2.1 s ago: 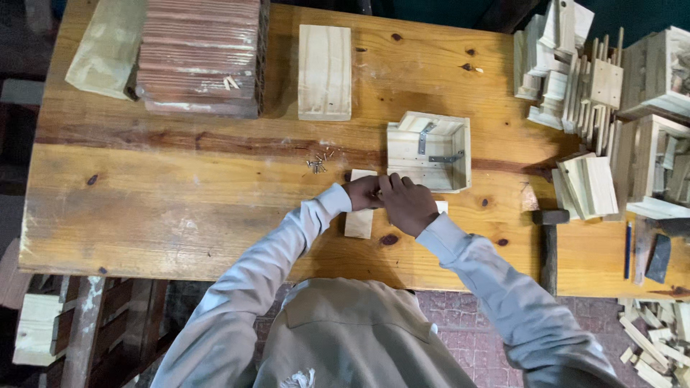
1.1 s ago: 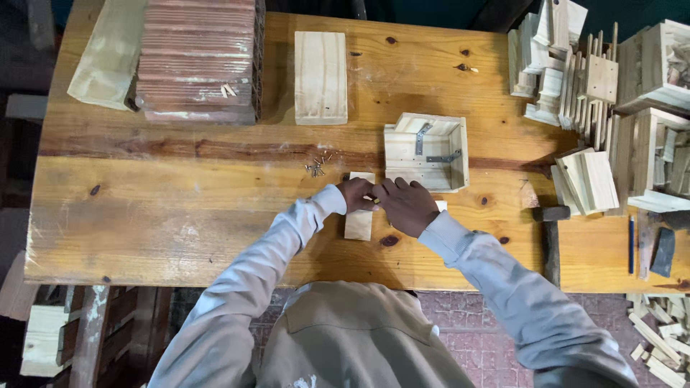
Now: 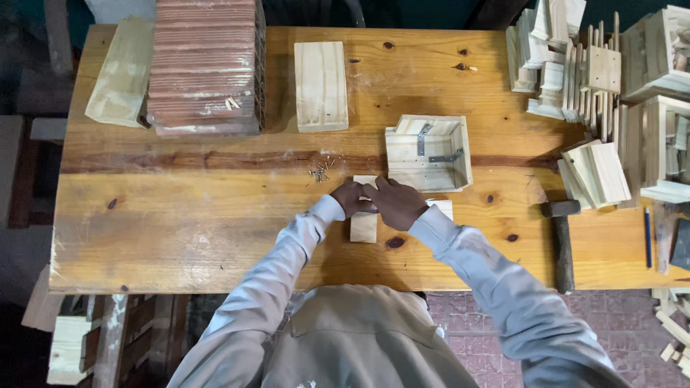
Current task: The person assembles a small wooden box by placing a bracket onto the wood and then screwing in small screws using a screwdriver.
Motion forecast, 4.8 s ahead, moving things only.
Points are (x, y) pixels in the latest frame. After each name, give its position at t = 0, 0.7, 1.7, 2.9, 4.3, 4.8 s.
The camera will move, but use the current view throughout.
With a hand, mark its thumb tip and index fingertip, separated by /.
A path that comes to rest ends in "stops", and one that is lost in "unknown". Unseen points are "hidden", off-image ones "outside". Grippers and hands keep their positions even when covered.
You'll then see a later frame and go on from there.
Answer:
left hand: (375, 207)/(377, 204) (381, 209)/(383, 202) (378, 203)/(376, 195) (355, 211)/(357, 202) (359, 208)/(363, 204) (360, 210)/(364, 206)
right hand: (383, 210)/(374, 197) (391, 206)/(377, 190) (375, 197)/(381, 188) (367, 194)/(376, 189) (378, 208)/(390, 210) (374, 204)/(376, 209)

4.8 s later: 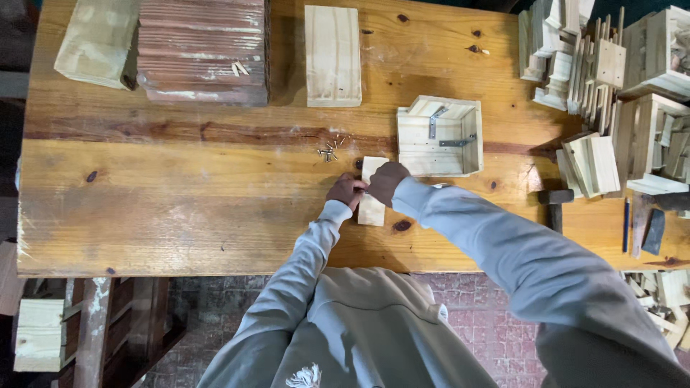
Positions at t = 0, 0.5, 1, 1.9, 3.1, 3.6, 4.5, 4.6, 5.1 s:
right hand: (385, 189)/(386, 193) (397, 201)/(398, 195) (383, 185)/(384, 190) (379, 189)/(379, 192) (397, 189)/(398, 189) (383, 188)/(380, 189) (375, 192)/(378, 201) stops

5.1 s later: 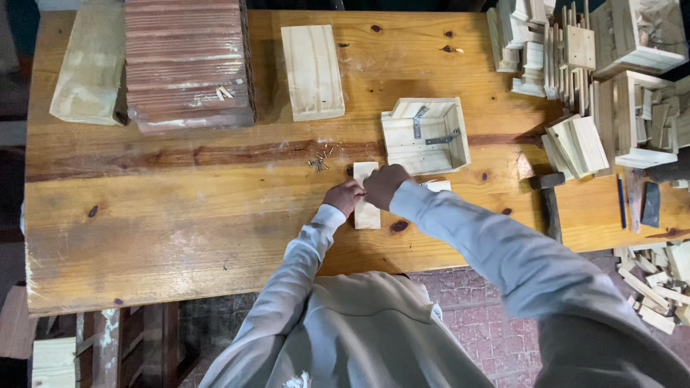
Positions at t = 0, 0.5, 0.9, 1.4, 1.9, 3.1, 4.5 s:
screwdriver: hidden (369, 189) (368, 188) hidden hidden hidden (382, 182)
left hand: (361, 195)/(360, 197) (364, 195)/(363, 193) (369, 193)/(365, 193) (366, 194)/(360, 191) (367, 192)/(368, 187) (374, 194)/(369, 178) (380, 190)/(381, 190)
right hand: (369, 193)/(375, 188) (384, 190)/(375, 180) (381, 190)/(371, 180) (374, 191)/(373, 182) (377, 194)/(367, 185) (372, 191)/(365, 178) (383, 179)/(388, 175)

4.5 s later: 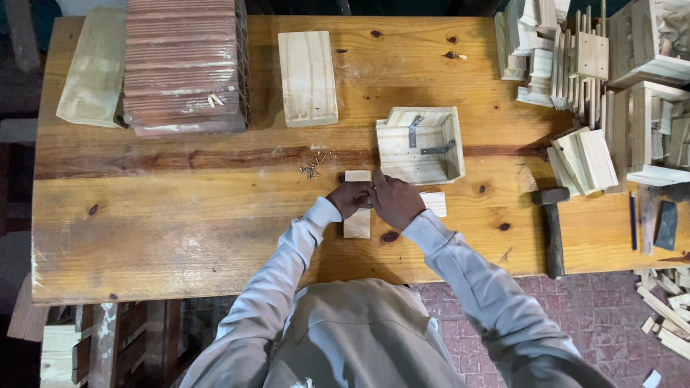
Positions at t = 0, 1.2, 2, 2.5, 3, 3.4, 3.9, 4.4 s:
right hand: (372, 191)/(377, 187) (370, 196)/(381, 195) (389, 211)/(370, 199) (375, 199)/(380, 192) (384, 207)/(371, 199) (374, 197)/(379, 192) (373, 206)/(368, 204) (373, 198)/(377, 189)

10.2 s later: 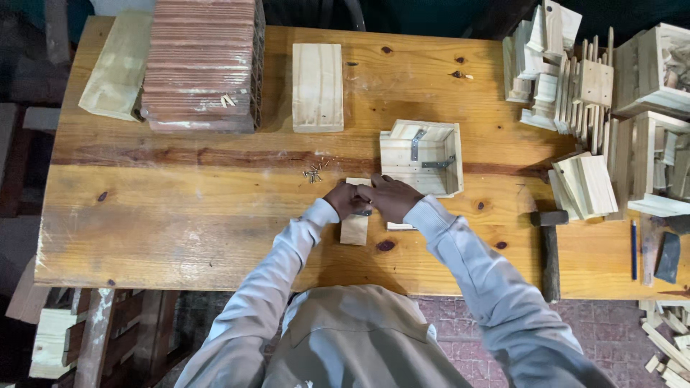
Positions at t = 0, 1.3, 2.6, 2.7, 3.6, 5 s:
screwdriver: hidden (366, 198) hidden hidden hidden (371, 212)
left hand: (370, 208)/(371, 205) (377, 194)/(370, 191) (373, 216)/(374, 212) (375, 215)/(372, 208) (369, 209)/(370, 206) (361, 214)/(360, 214)
right hand: (377, 206)/(367, 199) (368, 204)/(371, 189) (374, 215)/(366, 204) (369, 216)/(367, 203) (364, 205)/(371, 194) (367, 216)/(371, 211)

